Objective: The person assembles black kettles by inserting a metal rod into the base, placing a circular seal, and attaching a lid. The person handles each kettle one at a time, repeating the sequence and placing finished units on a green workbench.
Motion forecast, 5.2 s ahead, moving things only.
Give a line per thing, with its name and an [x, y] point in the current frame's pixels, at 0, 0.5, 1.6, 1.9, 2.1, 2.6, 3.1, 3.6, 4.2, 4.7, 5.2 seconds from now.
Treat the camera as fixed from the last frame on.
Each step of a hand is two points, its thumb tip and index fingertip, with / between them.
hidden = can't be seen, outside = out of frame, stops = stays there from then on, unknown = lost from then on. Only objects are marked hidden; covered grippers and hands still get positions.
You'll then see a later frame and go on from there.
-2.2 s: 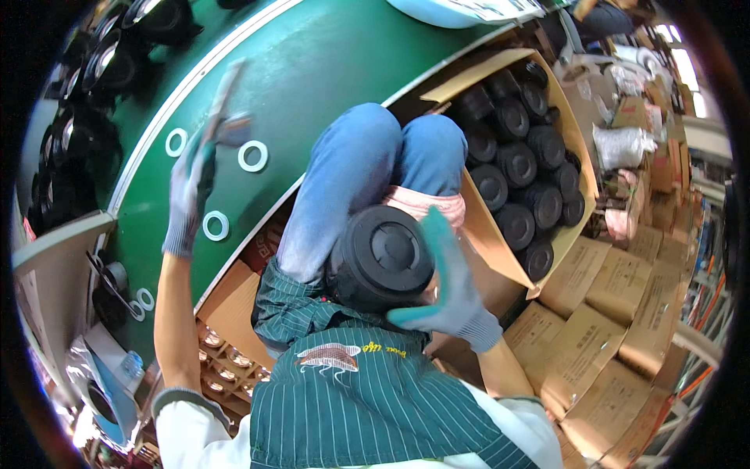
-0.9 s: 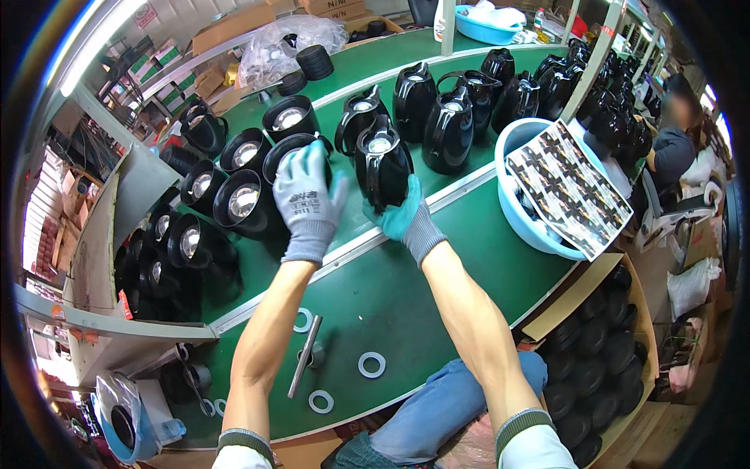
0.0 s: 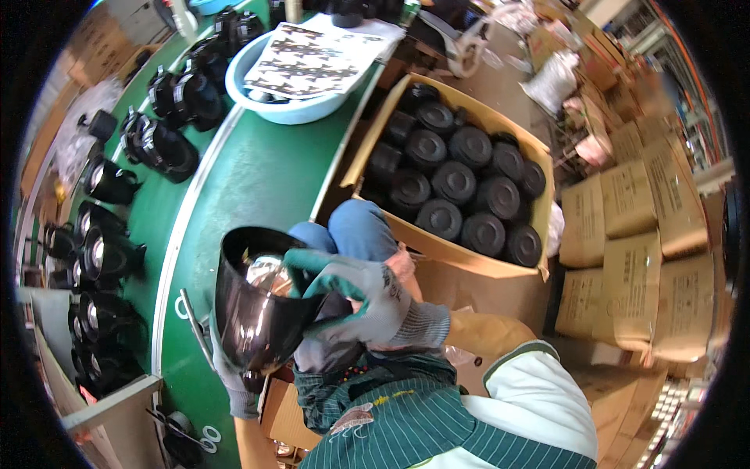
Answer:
black kettle: [264, 303] [257, 311] [284, 325] [292, 327] [295, 322] [304, 319] [309, 307] [309, 294] [285, 314] [271, 315] [280, 329]
round black base cap: [409, 189] [403, 185] [306, 324] [317, 330] [328, 317] [344, 306] [373, 290] [365, 261] [308, 353] [325, 287] [312, 312]
left hand: [230, 339]/[221, 316] [257, 334]/[266, 312] [284, 326]/[296, 299] [293, 329]/[307, 302] [295, 330]/[312, 301] [289, 320]/[310, 297] [256, 309]/[260, 291] [258, 313]/[248, 294] [252, 295]/[252, 284] [231, 341]/[224, 320] [242, 349]/[232, 332]
right hand: [315, 338]/[312, 293] [390, 178]/[396, 162] [352, 378]/[310, 286] [367, 378]/[318, 297] [370, 362]/[324, 284] [384, 336]/[326, 292] [379, 341]/[349, 248] [351, 251]/[336, 213] [343, 405]/[276, 357] [371, 354]/[338, 262] [345, 347]/[320, 277]

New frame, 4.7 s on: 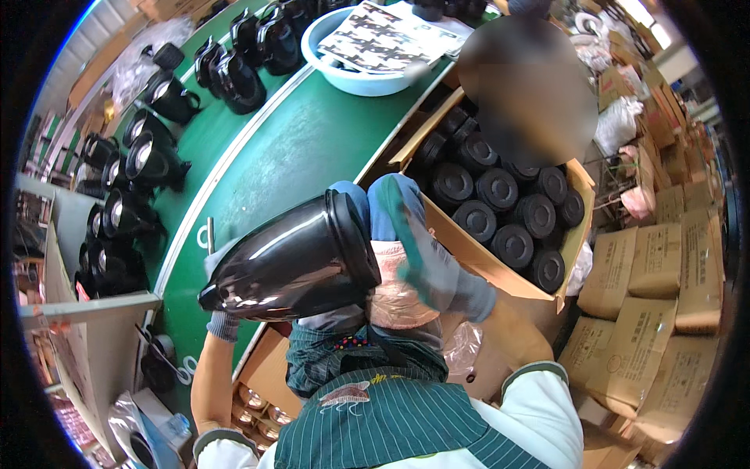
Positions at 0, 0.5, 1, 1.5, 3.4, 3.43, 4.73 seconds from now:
metal T-handle wrench: [211, 234] [211, 234] [211, 234] [211, 234] [342, 266] [342, 265] [364, 253]
black kettle: [293, 260] [302, 270] [306, 269] [406, 260] [364, 320] stops
round black base cap: [355, 238] [344, 242] [331, 251] [435, 221] [349, 299] [348, 298] [372, 293]
left hand: [247, 269]/[247, 248] [257, 274]/[253, 255] [252, 267]/[248, 246] [332, 323]/[333, 265] [379, 214]/[397, 209] [387, 216]/[404, 209] [375, 290]/[339, 255]
right hand: [384, 297]/[379, 197] [360, 290]/[357, 213] [347, 305]/[338, 208] [446, 218]/[418, 191] [407, 376]/[411, 354] [398, 380]/[403, 358] [411, 219]/[393, 219]

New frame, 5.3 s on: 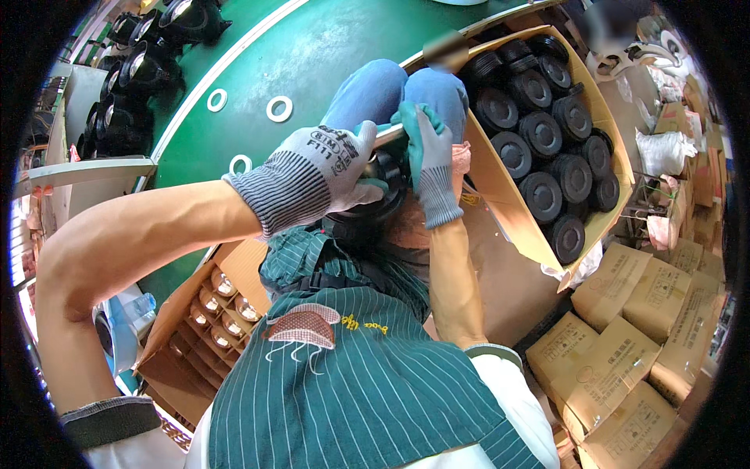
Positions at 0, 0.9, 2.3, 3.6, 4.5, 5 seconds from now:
metal T-handle wrench: [384, 141] [214, 117] [209, 135] stops
black kettle: [366, 211] [357, 184] outside stops
black kettle: outside outside outside [317, 115] [278, 117] [299, 133]
round black base cap: [377, 185] [366, 155] hidden hidden hidden hidden
round black base cap: hidden hidden hidden [546, 89] [503, 100] [354, 95]
left hand: [374, 195]/[354, 131] [225, 137]/[206, 126] outside [295, 131]/[304, 113] [294, 130]/[302, 113] [317, 140]/[334, 120]
right hand: [415, 105]/[402, 109] [349, 215]/[367, 145] [338, 37]/[324, 48] [340, 201]/[357, 148] [486, 113]/[515, 94] [352, 181]/[375, 64]

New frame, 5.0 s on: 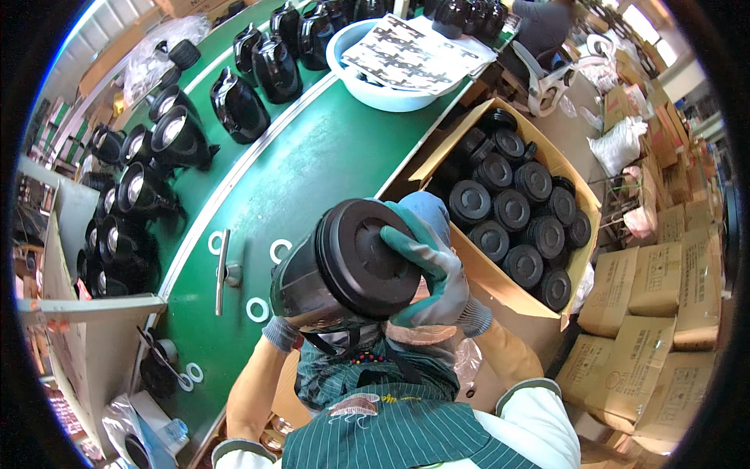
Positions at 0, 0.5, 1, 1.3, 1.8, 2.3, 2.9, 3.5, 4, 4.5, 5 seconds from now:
metal T-handle wrench: [224, 272] [224, 272] [224, 272] [224, 272] [224, 272] [224, 272] [224, 272] [224, 272] [270, 246] [379, 279] [370, 309]
black kettle: [319, 279] [337, 275] [340, 273] [321, 279] [324, 274] [322, 290] [327, 297] [403, 283] [381, 315] [389, 320] [389, 320]
round black base cap: [371, 258] [388, 255] [419, 240] [400, 262] [402, 256] [394, 277] [404, 290] [432, 234] [379, 298] [393, 304] [379, 323]
left hand: [332, 279]/[340, 256] [345, 285]/[355, 262] [303, 278]/[297, 249] [264, 268]/[275, 248] [274, 265]/[278, 243] [265, 286]/[276, 264] [254, 284]/[268, 254] [341, 341]/[345, 308] [268, 277]/[262, 247] [397, 322]/[365, 277] [357, 326]/[347, 272]
right hand: [387, 326]/[385, 233] [404, 323]/[399, 223] [418, 278]/[412, 224] [420, 300]/[414, 245] [417, 280]/[410, 224] [399, 313]/[395, 229] [398, 356]/[393, 234] [448, 257]/[425, 226] [423, 282]/[404, 249] [365, 225]/[343, 222] [397, 254]/[372, 253]

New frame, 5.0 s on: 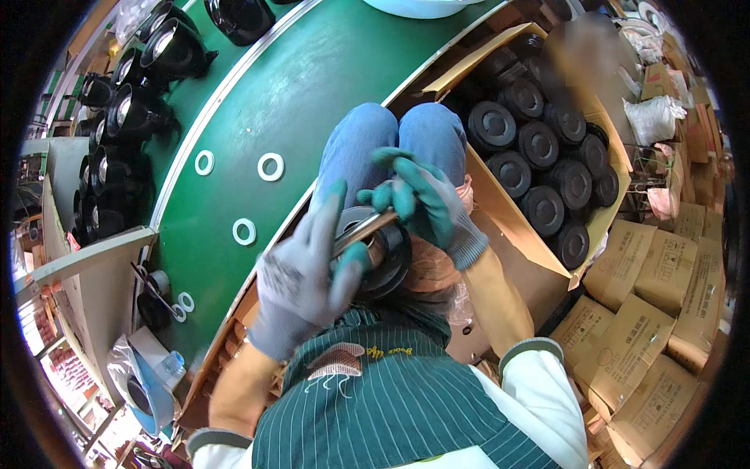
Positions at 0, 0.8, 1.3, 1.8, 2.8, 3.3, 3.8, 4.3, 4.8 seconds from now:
metal T-handle wrench: [366, 232] [210, 186] [200, 206] stops
black kettle: [373, 265] [354, 261] [262, 68] [235, 20] [241, 3] stops
black kettle: [178, 50] [178, 50] [178, 50] [161, 50] [289, 172] [295, 193] [305, 198] [300, 223] [310, 231]
round black base cap: [375, 251] [365, 238] [333, 52] hidden hidden hidden hidden hidden hidden
round black base cap: hidden hidden hidden hidden [484, 101] [495, 114] [450, 114] [326, 242] [319, 233]
left hand: [347, 252]/[339, 183] [220, 204]/[206, 198] [264, 130]/[231, 99] [200, 43]/[178, 28] [249, 233]/[222, 189] [274, 207]/[289, 190] [280, 198]/[301, 181] [276, 219]/[302, 198] [288, 218]/[317, 201]
right hand: [407, 165]/[375, 161] [371, 300]/[381, 226] [323, 24]/[299, 45] [259, 14]/[242, 30] [316, 199]/[325, 122] [473, 114]/[500, 102] [429, 154]/[469, 79] [356, 311]/[330, 171] [365, 319]/[328, 171]

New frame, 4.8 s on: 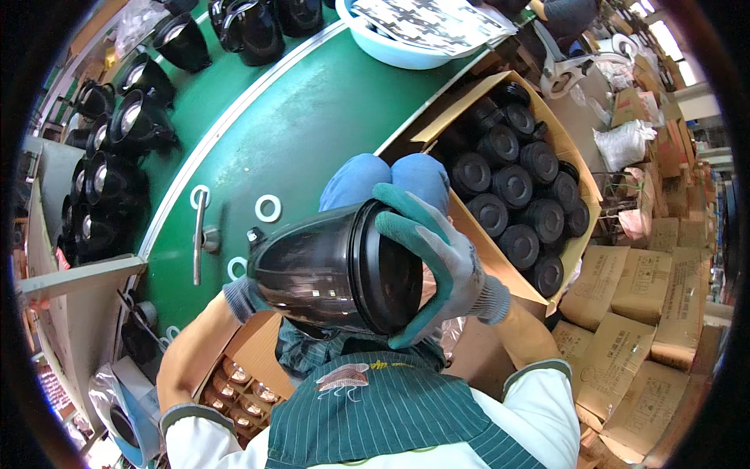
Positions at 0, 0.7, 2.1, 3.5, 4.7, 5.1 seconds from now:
metal T-handle wrench: [200, 238] [200, 238] [200, 238] [394, 265] [396, 268] [251, 162]
black kettle: [319, 270] [306, 241] [354, 259] [397, 310] [397, 310] [371, 299]
round black base cap: [389, 270] [393, 237] [459, 240] [404, 300] [363, 272] [378, 295]
left hand: [300, 256]/[325, 241] [266, 228]/[272, 205] [292, 247]/[280, 208] [388, 287]/[373, 245] [441, 227]/[444, 229] [225, 196]/[233, 186]
right hand: [397, 347]/[381, 217] [428, 274]/[423, 223] [455, 248]/[436, 194] [431, 222]/[396, 206] [355, 391]/[336, 340] [371, 341]/[386, 274]

